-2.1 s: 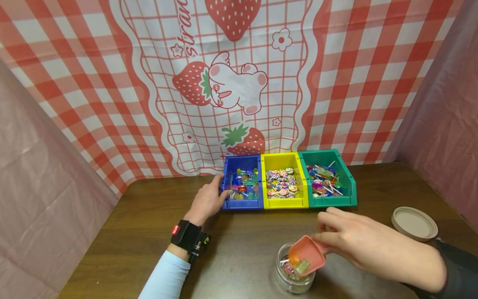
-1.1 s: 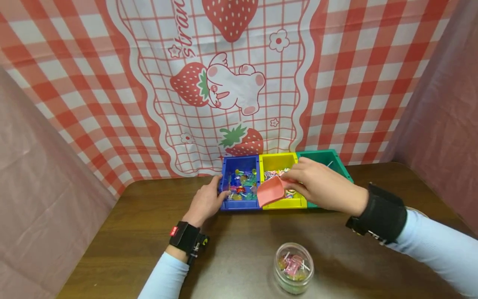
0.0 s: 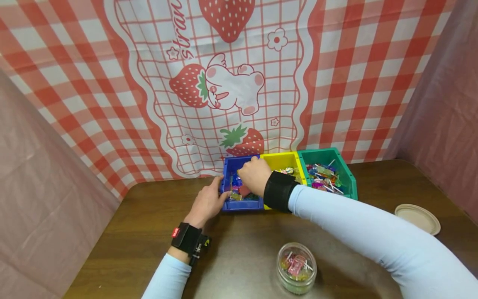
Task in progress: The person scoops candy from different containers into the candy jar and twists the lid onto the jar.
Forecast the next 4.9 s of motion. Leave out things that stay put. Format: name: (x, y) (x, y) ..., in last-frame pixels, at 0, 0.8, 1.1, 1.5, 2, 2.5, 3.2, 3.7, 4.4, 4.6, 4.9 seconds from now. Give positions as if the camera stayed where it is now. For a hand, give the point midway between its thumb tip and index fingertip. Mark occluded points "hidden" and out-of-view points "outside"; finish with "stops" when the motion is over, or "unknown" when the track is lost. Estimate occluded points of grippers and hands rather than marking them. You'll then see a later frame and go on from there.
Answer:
pink plastic scoop: (244, 190) (243, 178) (243, 175) (242, 175) (240, 179) (239, 180) (240, 175) (245, 173) (252, 164) (259, 166) (272, 179)
right hand: (249, 176) (253, 174) (255, 178) (253, 177) (254, 180) (250, 175) (253, 171) (259, 170) (270, 164) (277, 165) (290, 176)

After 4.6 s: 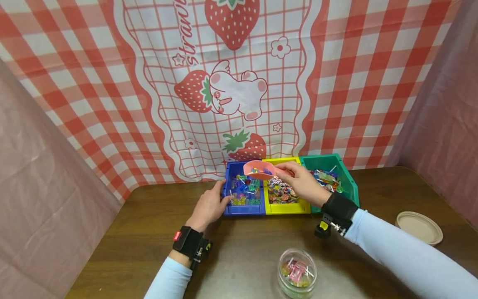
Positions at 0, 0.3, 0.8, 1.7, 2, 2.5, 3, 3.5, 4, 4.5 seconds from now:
pink plastic scoop: (261, 170) (274, 183) (297, 215) (311, 251) (312, 253) (310, 256) (309, 239) (298, 207) (295, 193) (291, 196)
right hand: (279, 170) (292, 181) (315, 207) (327, 241) (327, 244) (323, 246) (322, 229) (312, 201) (304, 188) (301, 190)

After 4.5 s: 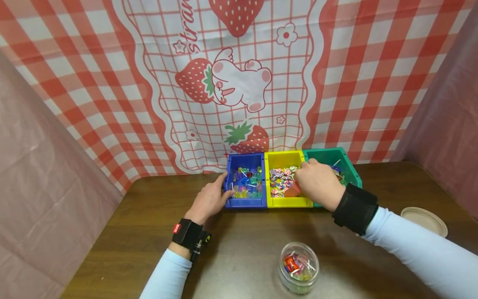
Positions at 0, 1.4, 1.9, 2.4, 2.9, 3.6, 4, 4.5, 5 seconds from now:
pink plastic scoop: (294, 190) (283, 183) (281, 176) (283, 180) (285, 185) (287, 177) (290, 170) (294, 164) (299, 195)
right hand: (304, 184) (295, 183) (293, 180) (295, 179) (296, 179) (303, 173) (309, 168) (312, 162) (312, 184)

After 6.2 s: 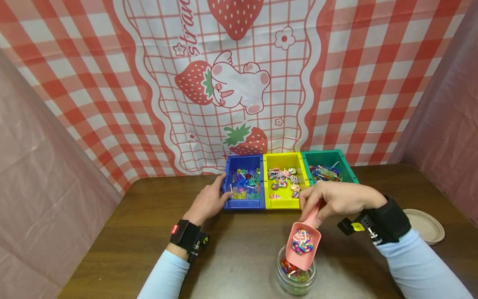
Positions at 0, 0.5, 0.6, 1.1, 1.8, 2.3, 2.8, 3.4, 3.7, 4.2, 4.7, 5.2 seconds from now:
pink plastic scoop: (303, 243) (304, 245) (304, 245) (305, 242) (296, 180) (293, 186) (286, 183) (283, 181) (279, 177) (278, 175) (282, 172) (292, 165)
right hand: (312, 223) (311, 227) (311, 228) (313, 226) (308, 177) (301, 181) (295, 180) (293, 180) (289, 176) (289, 178) (297, 174) (311, 167)

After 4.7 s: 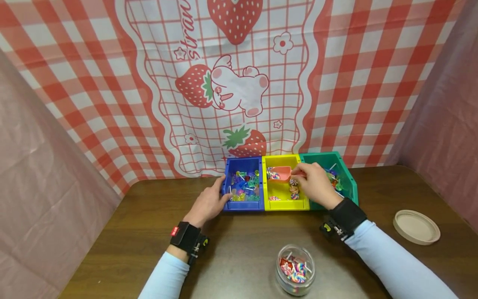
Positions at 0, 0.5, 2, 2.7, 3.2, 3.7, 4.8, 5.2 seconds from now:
pink plastic scoop: (281, 174) (291, 167) (309, 244) (307, 245) (308, 203) (337, 175) (335, 184) (335, 184)
right hand: (296, 175) (310, 169) (324, 224) (322, 230) (326, 194) (347, 170) (343, 179) (342, 179)

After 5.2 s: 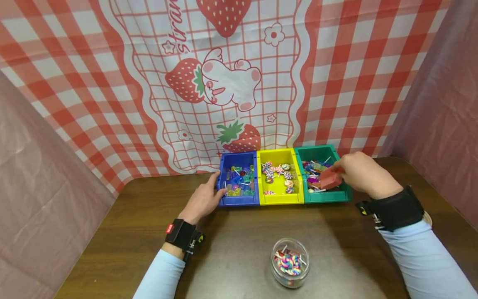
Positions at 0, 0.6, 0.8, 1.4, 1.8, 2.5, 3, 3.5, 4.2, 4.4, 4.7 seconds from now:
pink plastic scoop: (329, 178) (321, 174) (323, 175) (318, 175) (320, 175) (321, 172) (326, 166) (328, 157) (327, 157) (329, 154) (325, 161)
right hand: (336, 172) (331, 171) (332, 170) (327, 173) (333, 171) (336, 168) (344, 163) (346, 157) (344, 157) (345, 157) (341, 161)

